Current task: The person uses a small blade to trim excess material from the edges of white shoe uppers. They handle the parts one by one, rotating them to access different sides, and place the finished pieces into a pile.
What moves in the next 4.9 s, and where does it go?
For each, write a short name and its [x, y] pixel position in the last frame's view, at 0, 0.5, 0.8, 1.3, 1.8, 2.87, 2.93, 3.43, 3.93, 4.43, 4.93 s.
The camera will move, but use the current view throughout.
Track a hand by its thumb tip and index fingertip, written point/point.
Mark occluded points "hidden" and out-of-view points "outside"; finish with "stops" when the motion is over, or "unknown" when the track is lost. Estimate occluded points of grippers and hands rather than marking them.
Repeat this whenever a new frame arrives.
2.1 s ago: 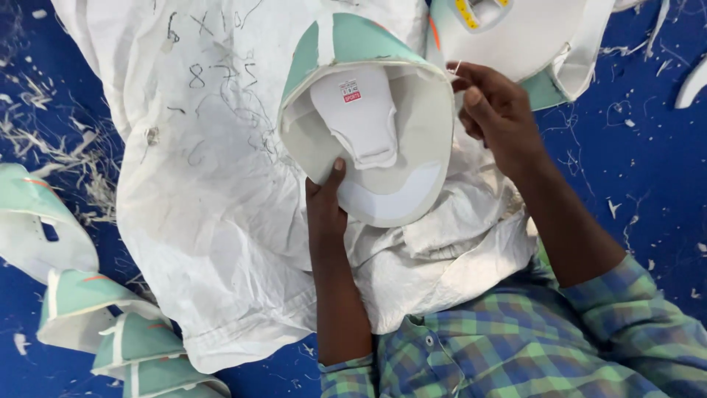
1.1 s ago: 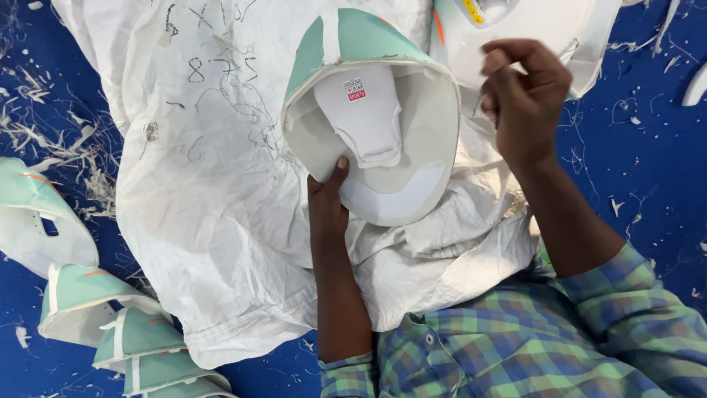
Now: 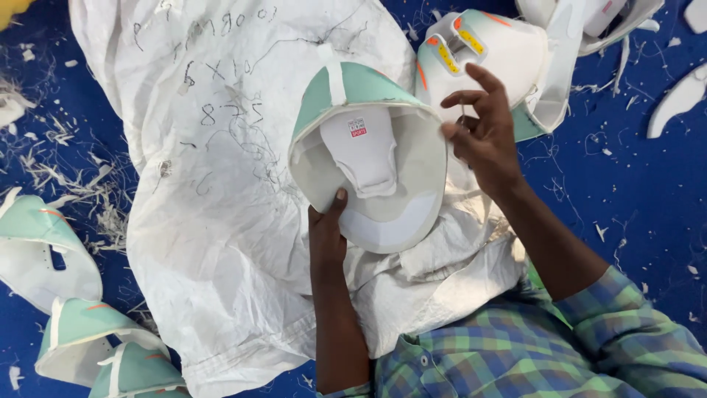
white and mint shoe upper: [368, 157] [350, 155] [351, 160] [372, 168] [364, 142] [360, 132] [358, 135] [562, 119] hidden hidden hidden
white and mint shoe upper: [484, 57] [484, 57] [484, 57] [484, 57] [484, 57] [484, 57] [484, 57] [484, 57] [484, 57] [465, 58] [356, 121]
small dark thread snips: [464, 119] [445, 131] [453, 136] hidden hidden hidden hidden outside hidden hidden hidden
left hand: [342, 191]/[339, 181] [293, 220]/[329, 173] [276, 223]/[331, 184] [315, 218]/[357, 196] [334, 220]/[343, 195] [368, 205]/[359, 181] [366, 205]/[356, 179] [339, 190]/[361, 152] [334, 181]/[351, 150] [372, 190]/[409, 168] [348, 203]/[340, 176]
right hand: [443, 124]/[465, 74] [419, 136]/[429, 124] [433, 128]/[447, 136] [382, 202]/[362, 186] [499, 99]/[501, 109] [447, 159]/[441, 137] [432, 165]/[430, 139] [645, 114]/[642, 94] unknown

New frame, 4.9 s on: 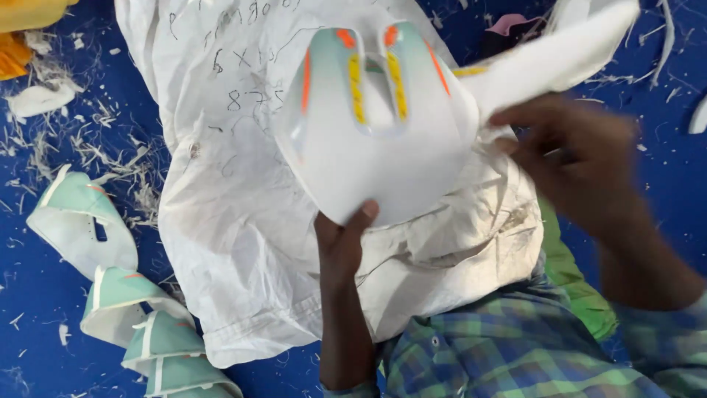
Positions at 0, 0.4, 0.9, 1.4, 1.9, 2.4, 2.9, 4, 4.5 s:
white and mint shoe upper: [378, 124] [390, 154] [390, 157] [380, 154] [337, 145] [397, 123] [383, 118] [399, 120] [404, 121]
white and mint shoe upper: [552, 61] [528, 164] [530, 153] [518, 155] [515, 142] [474, 169] stops
small dark thread snips: hidden hidden hidden hidden hidden [569, 131] [474, 167] [469, 102] [487, 108]
left hand: [370, 205]/[362, 178] [364, 237]/[361, 214] [368, 243]/[367, 222] [345, 228]/[347, 198] [328, 239]/[325, 201] [379, 186]/[366, 169] [382, 153]/[319, 135] [390, 113]/[373, 99] [387, 125]/[386, 116]
right hand: [504, 145]/[503, 120] [486, 166]/[479, 136] [484, 167]/[478, 142] [465, 181]/[451, 154] [473, 157]/[456, 134] [525, 160]/[547, 134] [461, 181]/[459, 161] [443, 103]/[442, 76] [454, 116]/[457, 88]

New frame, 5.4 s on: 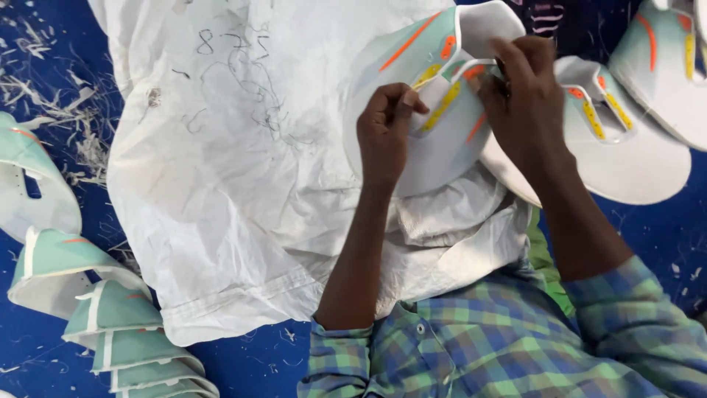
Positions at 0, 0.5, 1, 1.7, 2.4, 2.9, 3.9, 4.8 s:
small dark thread snips: [495, 71] [461, 85] [471, 96] [428, 137] [441, 135] [428, 122] [460, 117] [429, 108]
left hand: [412, 95]/[415, 94] [430, 109]/[429, 106] [400, 111]/[405, 109] [399, 113]/[400, 119] [357, 123]/[346, 94] [412, 126]/[411, 123] [419, 99]/[415, 99] [411, 103]/[405, 104]
right hand: [475, 85]/[488, 53] [453, 95]/[459, 58] [453, 103]/[459, 77] [438, 147]/[441, 137] [433, 145]/[440, 125] [433, 134]/[434, 116] [451, 129]/[461, 97] [428, 117]/[443, 107]

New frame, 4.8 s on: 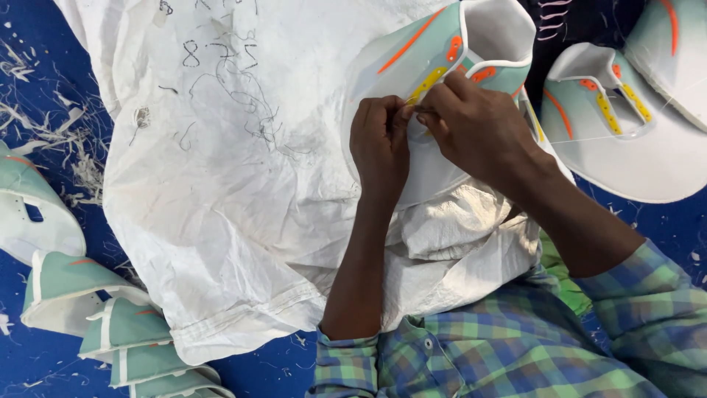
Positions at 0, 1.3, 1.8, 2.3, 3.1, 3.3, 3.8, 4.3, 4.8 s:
white and mint shoe upper: [436, 91] [424, 99] [428, 101] [429, 98] [428, 99] [427, 96] [427, 94] [432, 106] [422, 110]
small dark thread snips: [425, 111] [510, 105] [510, 105] [481, 112] [467, 110] [454, 107] [450, 102] [471, 101] [505, 103]
left hand: [407, 106]/[401, 107] [446, 119]/[441, 105] [439, 112]/[434, 110] [435, 96]/[427, 94] [441, 103]/[433, 98] [438, 105]/[435, 98] [445, 105]/[438, 93] [395, 95]/[398, 94] [363, 131]/[330, 111]
right hand: [425, 119]/[441, 108] [472, 120]/[479, 84] [473, 121]/[482, 83] [471, 119]/[477, 78] [461, 124]/[471, 100] [459, 119]/[459, 101] [460, 109]/[465, 104] [464, 104]/[470, 98] [477, 115]/[492, 65]

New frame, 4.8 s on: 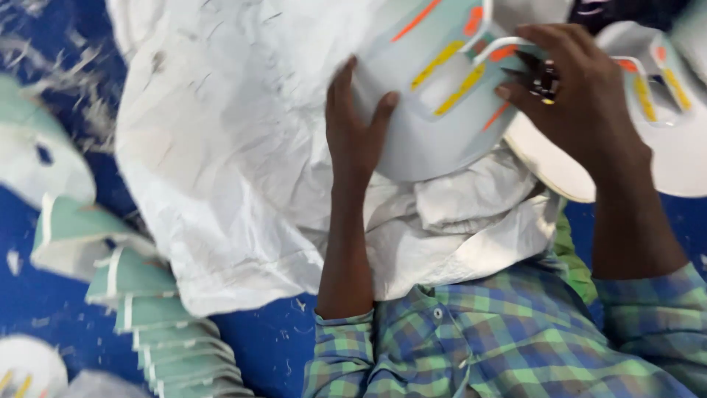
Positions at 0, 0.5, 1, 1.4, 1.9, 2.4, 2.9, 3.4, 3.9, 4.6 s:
white and mint shoe upper: [447, 80] [467, 52] [460, 22] [395, 28] [304, 121] [341, 142] [335, 135] [343, 139] [319, 114] [382, 108]
small dark thread snips: [536, 80] [584, 45] [626, 19] [524, 66] [417, 165] [411, 217] [386, 146] [434, 118] [475, 97] [488, 121]
left hand: [381, 97]/[350, 70] [356, 126]/[344, 106] [341, 117]/[338, 121] [375, 159]/[308, 114] [334, 136]/[313, 116] [335, 131]/[332, 139] [374, 152]/[374, 154] [330, 168]/[267, 140] [348, 151]/[346, 149] [362, 153]/[371, 135]
right hand: [504, 91]/[530, 36] [519, 66]/[558, 3] [564, 35]/outside [497, 68]/[484, 27] [402, 178]/[394, 154] [405, 235]/[408, 211] [391, 153]/[373, 129] [421, 131]/[411, 100] [454, 123]/[465, 66] [470, 107]/[464, 66]

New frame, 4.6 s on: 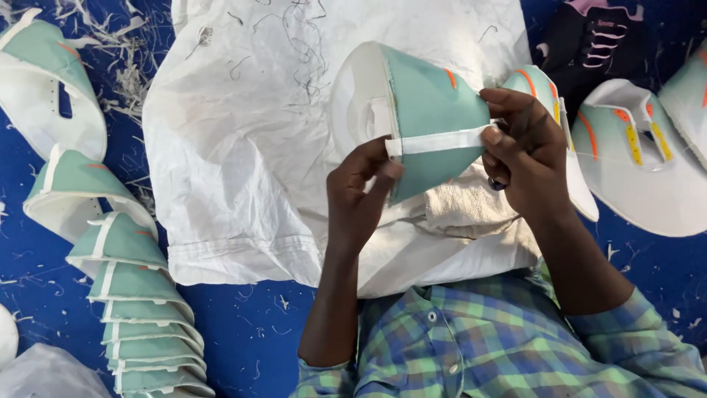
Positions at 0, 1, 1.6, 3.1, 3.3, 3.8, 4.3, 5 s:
white and mint shoe upper: [411, 122] [418, 108] [419, 104] [411, 98] [408, 91] [418, 99] [407, 67] [425, 106]
small dark thread snips: [503, 149] [442, 146] [438, 147] [487, 133] [469, 149] [420, 149] [510, 106] [543, 106]
left hand: [385, 158]/[395, 144] [421, 159]/[417, 154] [427, 165]/[421, 159] [348, 135]/[354, 148] [358, 142]/[357, 154] [369, 154]/[366, 165] [378, 163]/[374, 146] [342, 145]/[347, 127]
right hand: [489, 134]/[488, 99] [444, 159]/[436, 134] [446, 152]/[443, 141] [450, 142]/[465, 110] [447, 166]/[454, 124] [427, 154]/[420, 133] [482, 112]/[504, 83] [508, 109]/[507, 88]

